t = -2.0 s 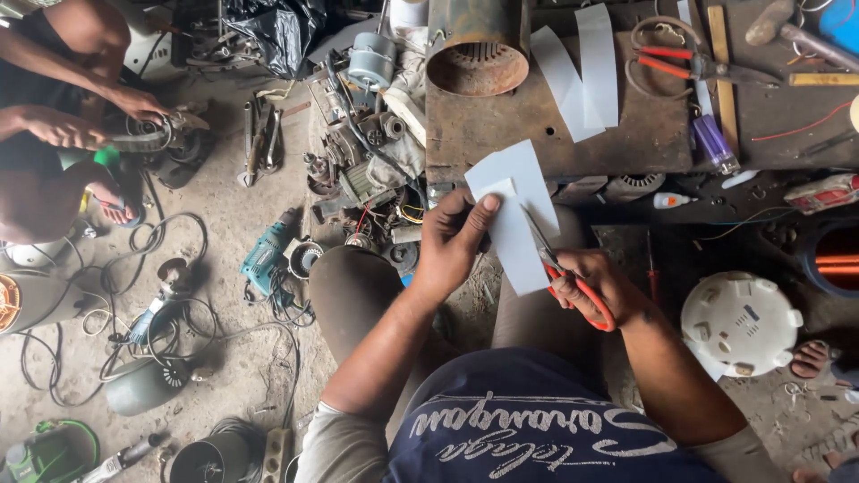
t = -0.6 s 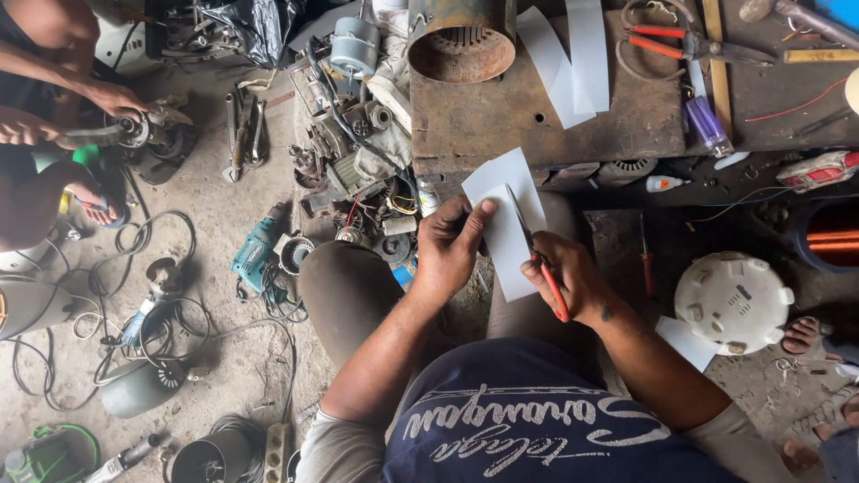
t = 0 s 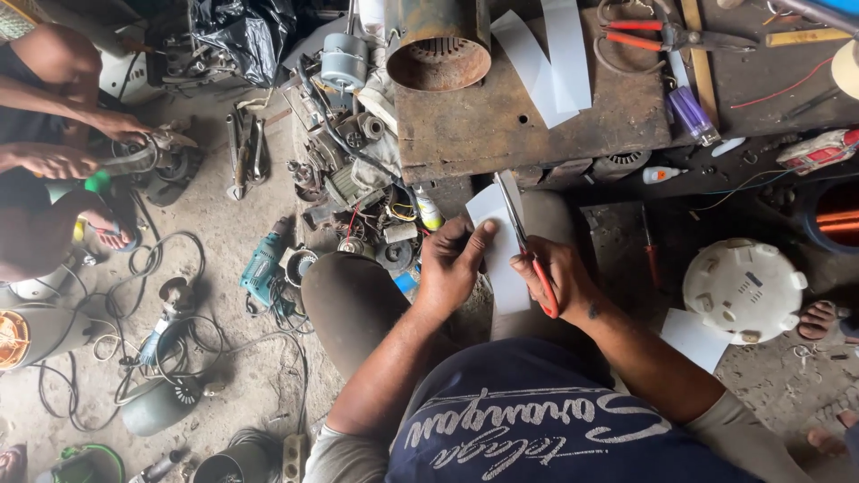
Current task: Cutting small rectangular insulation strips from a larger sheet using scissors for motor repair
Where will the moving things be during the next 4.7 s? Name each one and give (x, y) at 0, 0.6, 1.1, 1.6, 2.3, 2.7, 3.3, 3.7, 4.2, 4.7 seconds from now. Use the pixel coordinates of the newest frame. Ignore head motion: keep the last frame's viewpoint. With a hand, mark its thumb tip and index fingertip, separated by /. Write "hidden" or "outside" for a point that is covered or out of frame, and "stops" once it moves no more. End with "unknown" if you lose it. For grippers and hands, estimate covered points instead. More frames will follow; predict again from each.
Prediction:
red-handled scissors: (528, 251) (688, 180) (562, 159) (545, 169) (534, 174) (546, 124) (659, 44) (567, 84) (648, 152) (605, 160)
long white insulation strip: (502, 244) (648, 164) (505, 178) (468, 138) (510, 149) (467, 164) (468, 166) (470, 162) (458, 153) outside
small white insulation rectangle: (481, 178) (480, 144) (494, 198) (482, 196) (466, 195) (429, 203) (416, 207) (416, 203) (415, 188) hidden
red-handled metal snips: (674, 36) (674, 36) (674, 36) (674, 36) (674, 36) (674, 36) outside outside stops
curved white insulation strip: (532, 70) (532, 70) (532, 70) (532, 70) (532, 70) (532, 70) (532, 70) (537, 42) (613, 31) (613, 31)
curved white insulation strip: (566, 48) (566, 48) (566, 48) (566, 48) (566, 48) (566, 48) (566, 48) (576, 14) (685, 27) (685, 27)
left hand: (492, 223)/(485, 251) (491, 148)/(490, 163) (507, 208)/(498, 204) (471, 192)/(434, 161) (471, 207)/(477, 225) (430, 211)/(438, 231) (415, 216)/(420, 233) (415, 213)/(420, 227) (419, 197)/(421, 217) (252, 33)/(275, 41)
right hand: (513, 252)/(529, 271) (623, 216)/(619, 200) (533, 192)/(542, 217) (515, 212)/(515, 206) (477, 208)/(488, 213) (579, 126)/(558, 93) (671, 48)/(686, 1) (586, 95)/(594, 63) (634, 156)/(648, 148) (629, 200)/(642, 170)

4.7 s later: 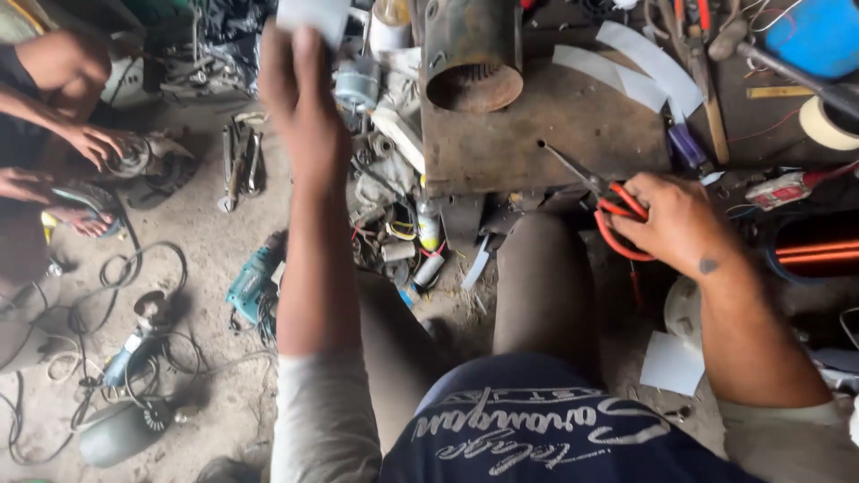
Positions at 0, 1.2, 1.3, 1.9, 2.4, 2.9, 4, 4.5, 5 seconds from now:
red-handled scissors: (600, 188) (512, 171) (526, 176) (609, 191) (552, 171) (500, 197) (513, 183) (495, 184) (495, 178)
long white insulation strip: (315, 13) hidden hidden (628, 62) (634, 99) stops
rusty cylindrical motor housing: (472, 51) (501, 84) (497, 86) (473, 71) (486, 70) (487, 97) (501, 100) (498, 103) (495, 106)
left hand: (318, 47)/(334, 56) (479, 33)/(469, 35) (479, 29)/(468, 22) (595, 80)/(594, 69) (491, 87)/(497, 16) (526, 96)/(492, 49) (507, 60)/(484, 61) unknown
right hand: (620, 224)/(633, 198) (535, 175)/(515, 145) (538, 171)/(524, 140) (624, 226)/(615, 184) (563, 169)/(553, 136) (515, 203)/(498, 167) (528, 181)/(521, 142) (508, 193)/(501, 155) (507, 196)/(486, 157)

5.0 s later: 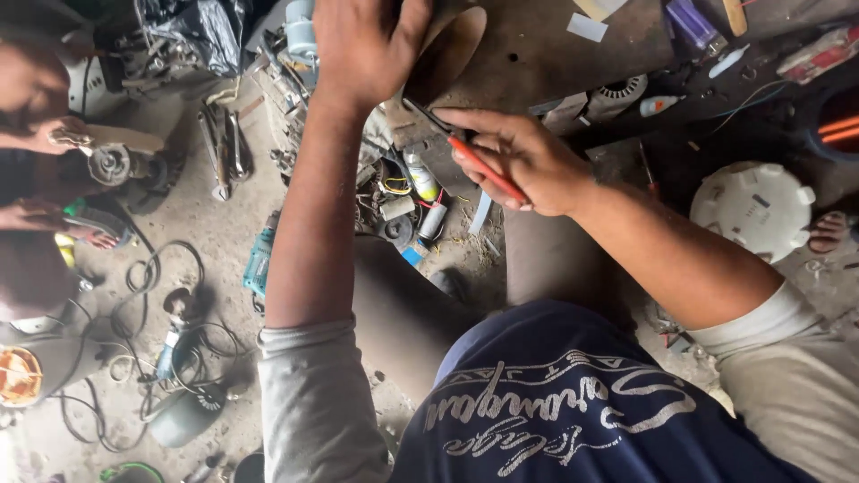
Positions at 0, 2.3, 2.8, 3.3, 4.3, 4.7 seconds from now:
red-handled scissors: (454, 137) (503, 127) (458, 145) (491, 131) (504, 115) (499, 123)
rusty cylindrical motor housing: (436, 40) (454, 46) (451, 50) (448, 54) (431, 53) (445, 53)
left hand: outside (444, 11)/(420, 14) unknown
right hand: (471, 156)/(438, 113) (507, 150)/(488, 104) (476, 171)/(451, 127) (500, 151)/(481, 102) (514, 133)/(496, 81) (511, 141)/(494, 90)

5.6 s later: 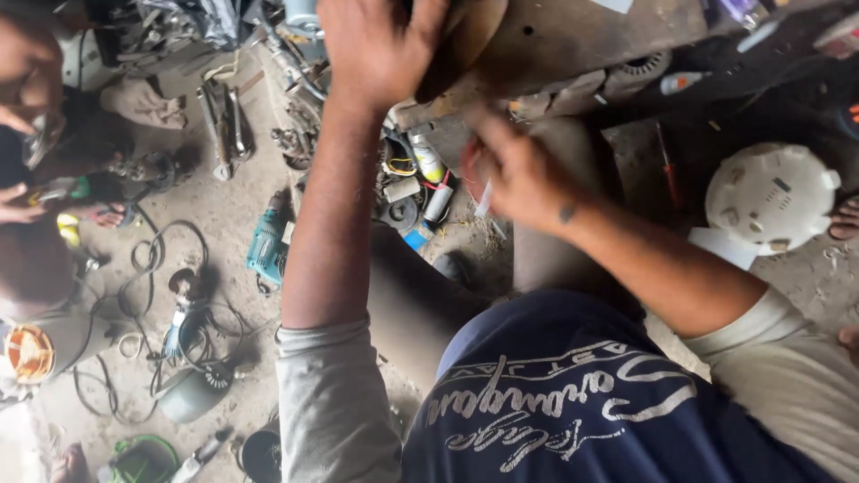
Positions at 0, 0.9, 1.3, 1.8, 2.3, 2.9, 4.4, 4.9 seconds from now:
red-handled scissors: (472, 150) (481, 176) (570, 186) (504, 219) (524, 190) (559, 121) (580, 127) (533, 129)
rusty cylindrical motor housing: (454, 34) (466, 35) (437, 11) outside outside (432, 4) (394, 55) (462, 37)
left hand: outside (497, 53)/outside (462, 107)/outside (419, 17)/outside unknown
right hand: (491, 149)/(482, 99) (502, 197)/(469, 151) (570, 208)/(555, 162) (518, 240)/(496, 212) (557, 201)/(514, 186) (574, 138)/(551, 91) (607, 161)/(579, 110) (549, 150)/(533, 99)

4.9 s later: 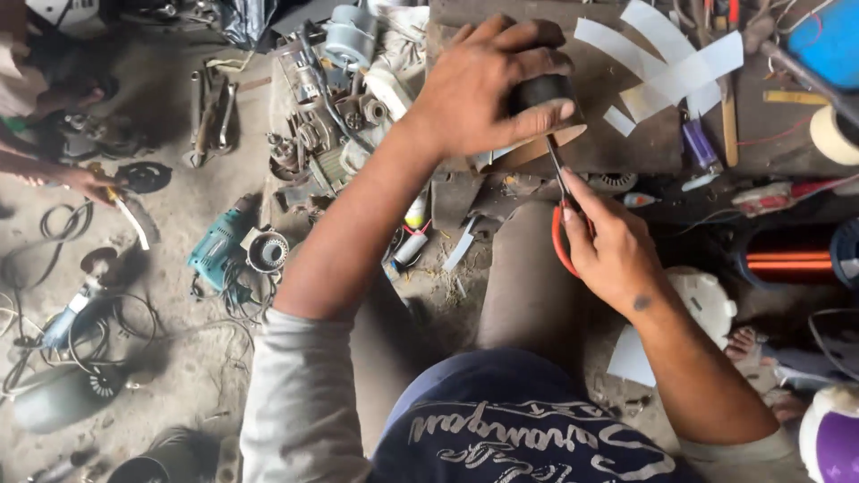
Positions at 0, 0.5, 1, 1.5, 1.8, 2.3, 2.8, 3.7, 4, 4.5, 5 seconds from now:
red-handled scissors: (565, 195) (566, 193) (585, 161) (536, 212) (556, 230) (567, 245) (537, 254) (649, 193) (712, 88) (632, 84) (651, 156)
long white insulation strip: (683, 76) (683, 76) (683, 76) (683, 76) (683, 76) (683, 76) (683, 76) (683, 76) (683, 76) (683, 76) (702, 84)
small white insulation rectangle: (619, 121) (619, 121) (619, 121) (619, 121) (619, 121) (619, 121) (619, 121) (619, 121) (619, 121) (619, 121) (558, 144)
rusty cylindrical motor housing: (534, 105) (522, 92) (511, 79) (521, 80) (505, 82) (493, 92) (477, 37) (485, 6) (432, 7) (474, 11) (466, 34)
right hand: (575, 216)/(571, 171) (573, 220)/(563, 176) (579, 189)/(574, 144) (546, 215)/(535, 172) (561, 254)/(546, 212) (561, 268)/(554, 229) (535, 282)/(535, 250) (623, 217)/(644, 181) (659, 135)/(716, 89) (621, 118)/(638, 80) (657, 180)/(676, 137)

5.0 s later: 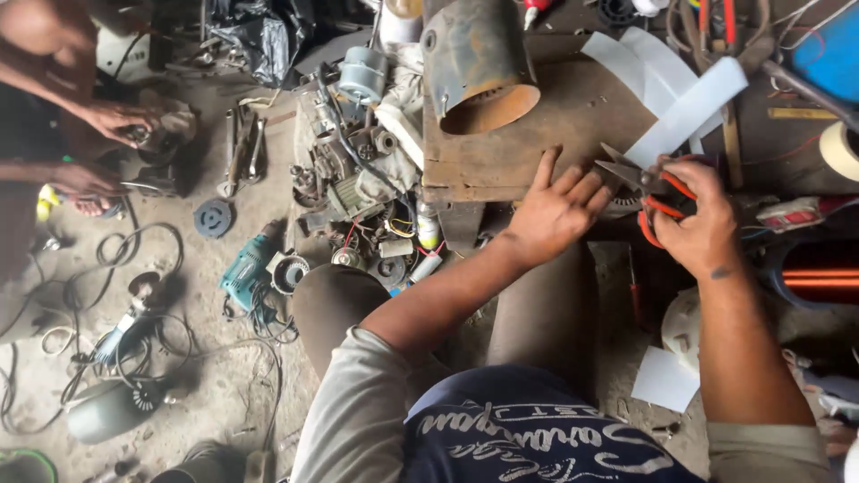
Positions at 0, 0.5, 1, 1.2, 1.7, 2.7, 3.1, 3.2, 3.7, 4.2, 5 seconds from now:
red-handled scissors: (644, 184) (611, 187) (468, 211) (466, 218) (563, 123) (604, 95) stops
long white insulation strip: (687, 113) (579, 208) (498, 241) (497, 248) (621, 151) (656, 143) stops
small white insulation rectangle: (550, 170) (483, 211) (465, 235) (468, 241) (442, 219) (474, 192) (492, 177) (500, 172) (528, 183) (522, 186) hidden
rusty cylindrical motor housing: (479, 64) (479, 64) (479, 64) (479, 64) (479, 64) (479, 64) (479, 64) (479, 64) (426, 89) (418, 83) (434, 106)
left hand: (590, 201)/(603, 176) (486, 225)/(485, 221) (483, 234)/(469, 235) (487, 241)/(478, 254) (448, 221)/(448, 225) (469, 185)/(462, 200) (484, 156)/(451, 137) (475, 136)/(455, 126) (384, 59)/(405, 31) (478, 103)/(457, 26) (384, 72)/(404, 85)
right hand: (655, 204)/(669, 163) (608, 201)/(601, 164) (500, 221)/(477, 195) (501, 228)/(474, 201) (615, 142)/(577, 107) (477, 197)/(469, 175) (486, 189)/(483, 166) (490, 188)/(489, 165) (519, 199)/(530, 192) (510, 199)/(510, 181) (461, 143)/(462, 135)

